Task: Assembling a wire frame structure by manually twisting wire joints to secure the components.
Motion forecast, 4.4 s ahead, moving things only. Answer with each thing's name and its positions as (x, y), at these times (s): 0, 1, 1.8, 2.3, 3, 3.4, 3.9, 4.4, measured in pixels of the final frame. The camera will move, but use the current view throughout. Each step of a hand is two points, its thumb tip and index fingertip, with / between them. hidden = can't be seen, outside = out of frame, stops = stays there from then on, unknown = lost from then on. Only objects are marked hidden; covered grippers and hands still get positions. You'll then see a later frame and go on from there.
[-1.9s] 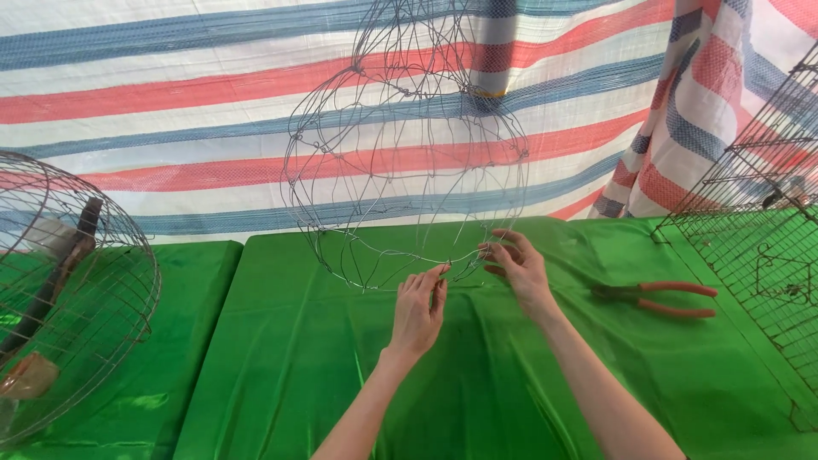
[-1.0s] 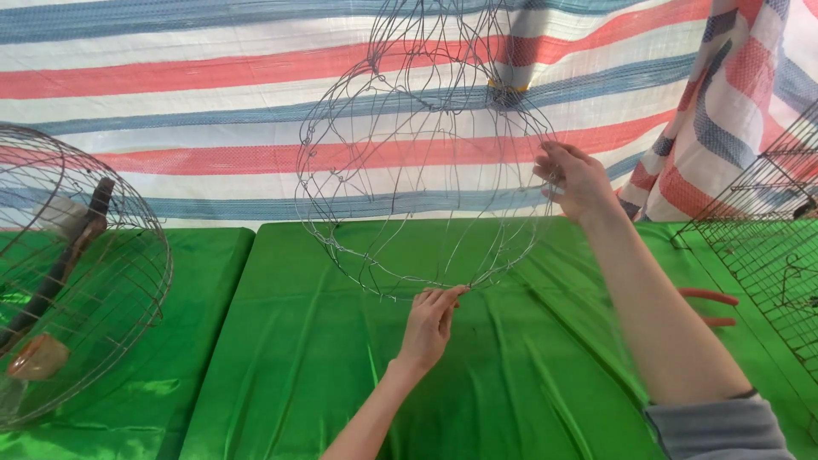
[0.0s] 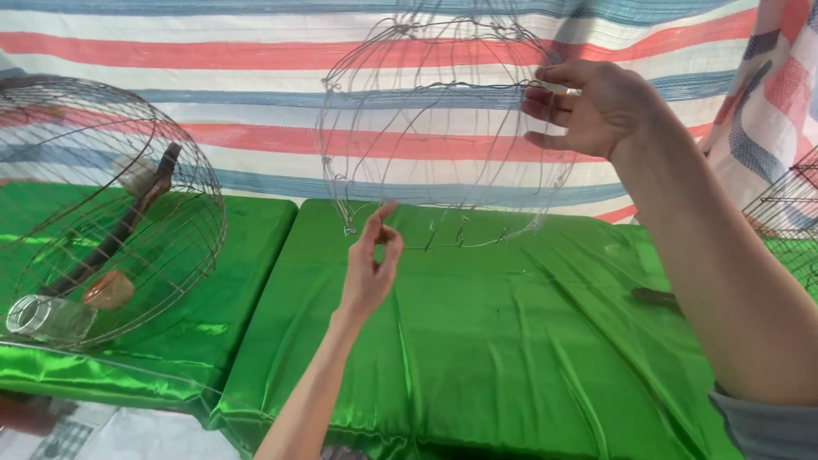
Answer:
vase-shaped silver wire frame: (447, 115) (455, 122) (467, 128) stops
left hand: (400, 240)/(396, 206) (432, 255)/(402, 213) (441, 272)/(417, 235) (441, 271)/(420, 234) (441, 262)/(426, 226) stops
right hand: (540, 74)/(546, 76) (565, 104)/(561, 100) (573, 156)/(576, 124) (595, 138)/(598, 105) (456, 216)/(455, 215) (473, 256)/(469, 239) (487, 244)/(465, 205) (483, 242)/(471, 223)

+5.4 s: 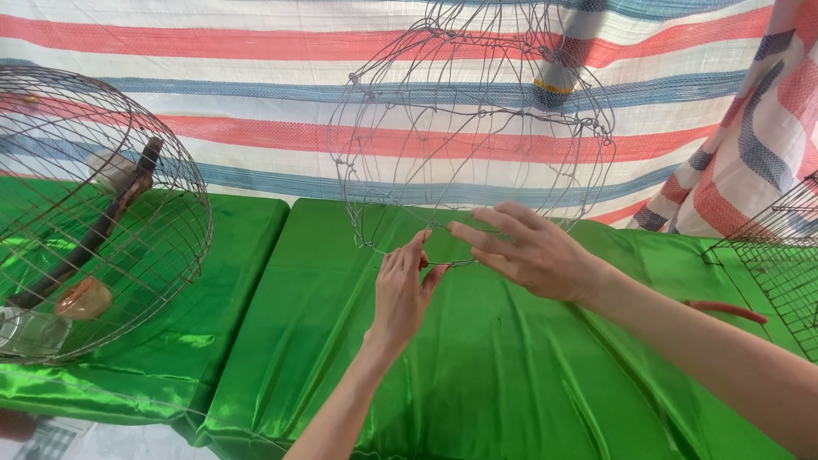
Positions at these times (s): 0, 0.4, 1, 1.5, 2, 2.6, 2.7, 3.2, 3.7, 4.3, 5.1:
left hand: (445, 265)/(429, 231) (448, 265)/(430, 229) (451, 267)/(435, 234) (453, 267)/(442, 235) (453, 267)/(453, 235) (457, 269)/(464, 239) (458, 270)/(463, 239) (435, 269)/(443, 258) (433, 272)/(446, 261) (418, 263)/(421, 271) (426, 250)/(435, 259)
right hand: (495, 250)/(481, 249) (495, 254)/(475, 238) (483, 277)/(478, 248) (472, 232)/(457, 234) (487, 238)/(468, 235) (506, 218)/(490, 202) (497, 241)/(483, 236) (486, 245)/(471, 243) (470, 252)/(453, 251) (470, 267)/(453, 269) (468, 264)/(452, 255)

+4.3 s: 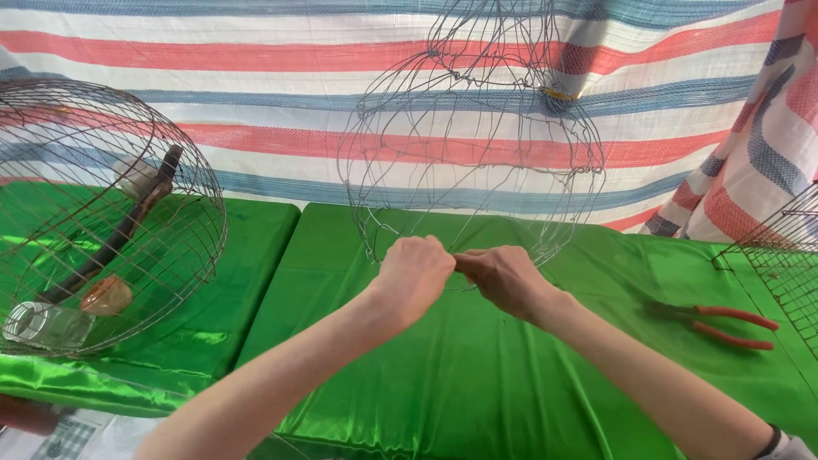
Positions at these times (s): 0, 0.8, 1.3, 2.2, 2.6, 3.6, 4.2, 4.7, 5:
left hand: (419, 265)/(423, 273) (426, 252)/(435, 261) (453, 221)/(442, 242) (439, 282)/(442, 273) (461, 273)/(450, 240) (441, 242)/(454, 232) (433, 224)/(455, 234) (433, 233)/(456, 244) (433, 243)/(457, 254)
right hand: (471, 269)/(454, 272) (469, 267)/(454, 258) (457, 284)/(468, 297) (460, 251)/(478, 269) (458, 242)/(468, 251) (516, 240)/(488, 223) (458, 276)/(466, 254) (450, 269)/(452, 262) (453, 277)/(453, 268)

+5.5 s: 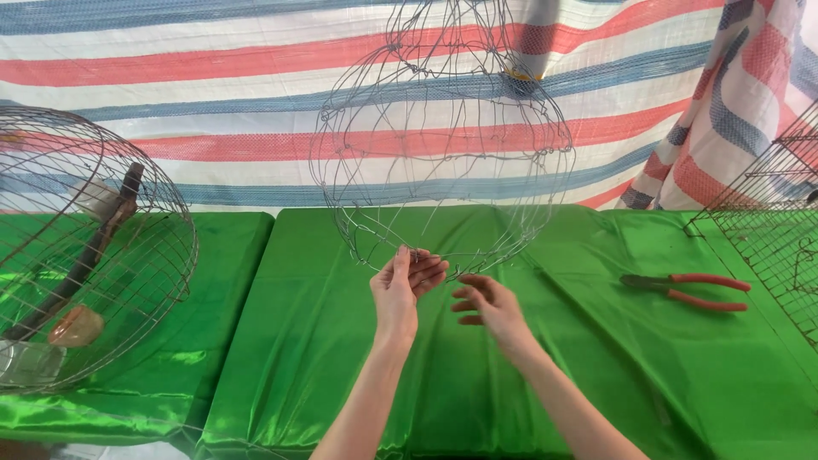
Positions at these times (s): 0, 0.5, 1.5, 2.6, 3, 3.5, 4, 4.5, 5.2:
left hand: (405, 246)/(429, 254) (406, 254)/(428, 257) (416, 260)/(430, 257) (417, 261)/(425, 259) (416, 257)/(426, 255) (411, 251)/(423, 246) (417, 256)/(422, 252) (420, 267)/(430, 259) (430, 275)/(435, 262)
right hand: (466, 289)/(463, 277) (488, 256)/(489, 230) (447, 264)/(434, 175) (446, 255)/(432, 186) (442, 258)/(433, 178) (581, 229)/(592, 209) (489, 255)/(472, 242) (445, 260)/(435, 254) (511, 272)/(503, 261)

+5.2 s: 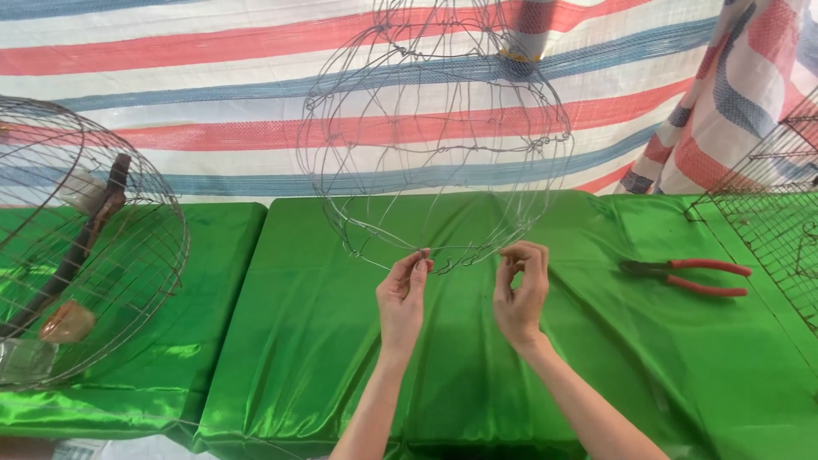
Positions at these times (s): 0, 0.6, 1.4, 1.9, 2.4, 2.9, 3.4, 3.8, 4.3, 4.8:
vase-shaped silver wire frame: (435, 130) (436, 143) (436, 153) (435, 150) (435, 151) (436, 154) (437, 145) stops
left hand: (424, 267)/(429, 254) (431, 284)/(433, 277) (429, 301)/(437, 300) (428, 301)/(436, 293) (425, 300)/(437, 296) stops
right hand: (507, 262)/(499, 252) (494, 283)/(489, 263) (491, 292)/(478, 279) stops

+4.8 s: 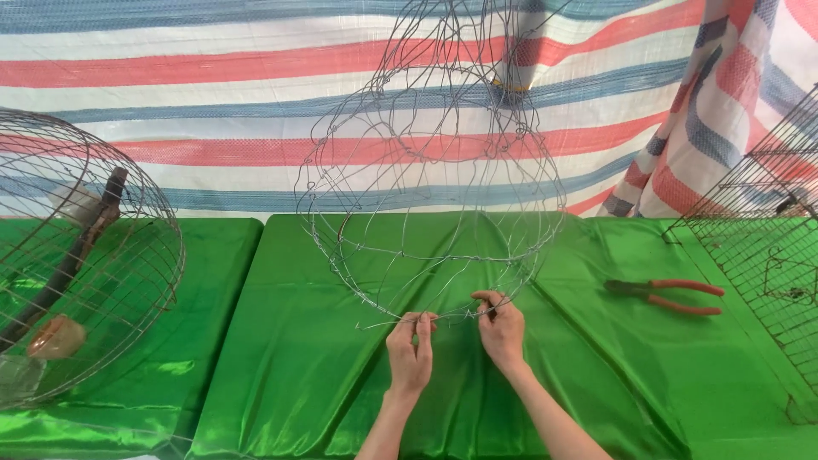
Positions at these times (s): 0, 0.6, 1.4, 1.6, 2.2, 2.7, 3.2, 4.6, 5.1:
left hand: (426, 319)/(437, 320) (422, 310)/(437, 315) (419, 281)/(435, 291) (414, 274)/(429, 283) (415, 270)/(431, 282) (420, 275)/(435, 288) (424, 314)/(436, 317) (420, 293)/(435, 298) (425, 294)/(437, 299)
right hand: (482, 305)/(475, 297) (487, 306)/(481, 286) (497, 304)/(493, 292) (499, 303)/(491, 296) (494, 307)/(484, 303) (514, 292)/(514, 277) (543, 191)/(559, 160) (560, 153)/(556, 128) (579, 172)/(551, 174)

